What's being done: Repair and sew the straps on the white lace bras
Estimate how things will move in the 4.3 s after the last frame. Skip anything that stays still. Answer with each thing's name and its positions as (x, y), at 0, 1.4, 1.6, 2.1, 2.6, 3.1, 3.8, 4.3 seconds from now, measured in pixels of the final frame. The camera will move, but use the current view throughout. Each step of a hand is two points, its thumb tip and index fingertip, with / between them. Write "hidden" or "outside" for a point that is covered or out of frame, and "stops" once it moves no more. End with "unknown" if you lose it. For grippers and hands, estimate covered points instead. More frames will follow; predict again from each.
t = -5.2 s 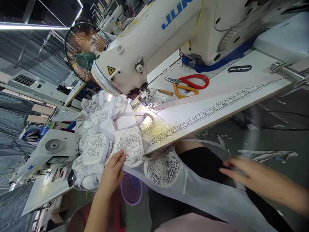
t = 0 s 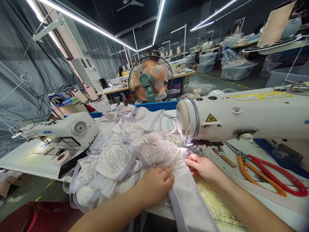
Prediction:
white lace bra with lavender straps: (160, 155) (149, 176) (150, 177) (168, 162) (172, 164) (175, 173) (173, 170) (174, 171)
left hand: (169, 187)/(173, 178) (119, 153)/(139, 151) (120, 151)/(139, 150) unknown
right hand: (180, 160)/(187, 166) (196, 186)/(189, 164) (167, 169)/(162, 159) (186, 153)/(178, 154) (185, 153)/(176, 150) (186, 156)/(176, 156) (184, 155)/(181, 160) (184, 153)/(182, 158)

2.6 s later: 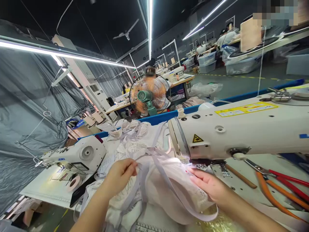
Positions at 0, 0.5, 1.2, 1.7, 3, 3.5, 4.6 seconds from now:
white lace bra with lavender straps: (174, 190) (180, 201) (179, 197) (179, 197) (176, 197) (175, 198) (173, 201)
left hand: (138, 164)/(140, 170) (167, 177)/(168, 179) (174, 176)/(178, 171) (175, 179)/(181, 175) (174, 178)/(174, 172) (176, 179)/(180, 176) (176, 179)/(182, 176)
right hand: (188, 174)/(181, 170) (189, 179)/(180, 179) (189, 177)/(187, 182) (188, 175)/(188, 181) (188, 175)/(189, 181) (187, 181)/(184, 176) (184, 179)/(185, 184)

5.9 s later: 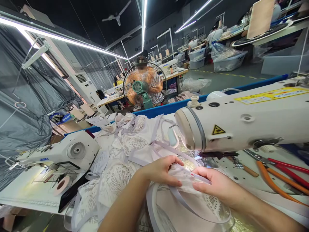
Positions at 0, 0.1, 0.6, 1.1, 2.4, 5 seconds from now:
white lace bra with lavender straps: (183, 200) (185, 201) outside outside (203, 212) outside
left hand: (183, 189)/(184, 167) (184, 190)/(185, 167) (177, 195)/(172, 193) outside (211, 197)/(206, 193) (121, 194)/(123, 178)
right hand: (192, 184)/(189, 182) (193, 187)/(189, 182) (219, 210)/(219, 217) outside (221, 199)/(229, 209) unknown

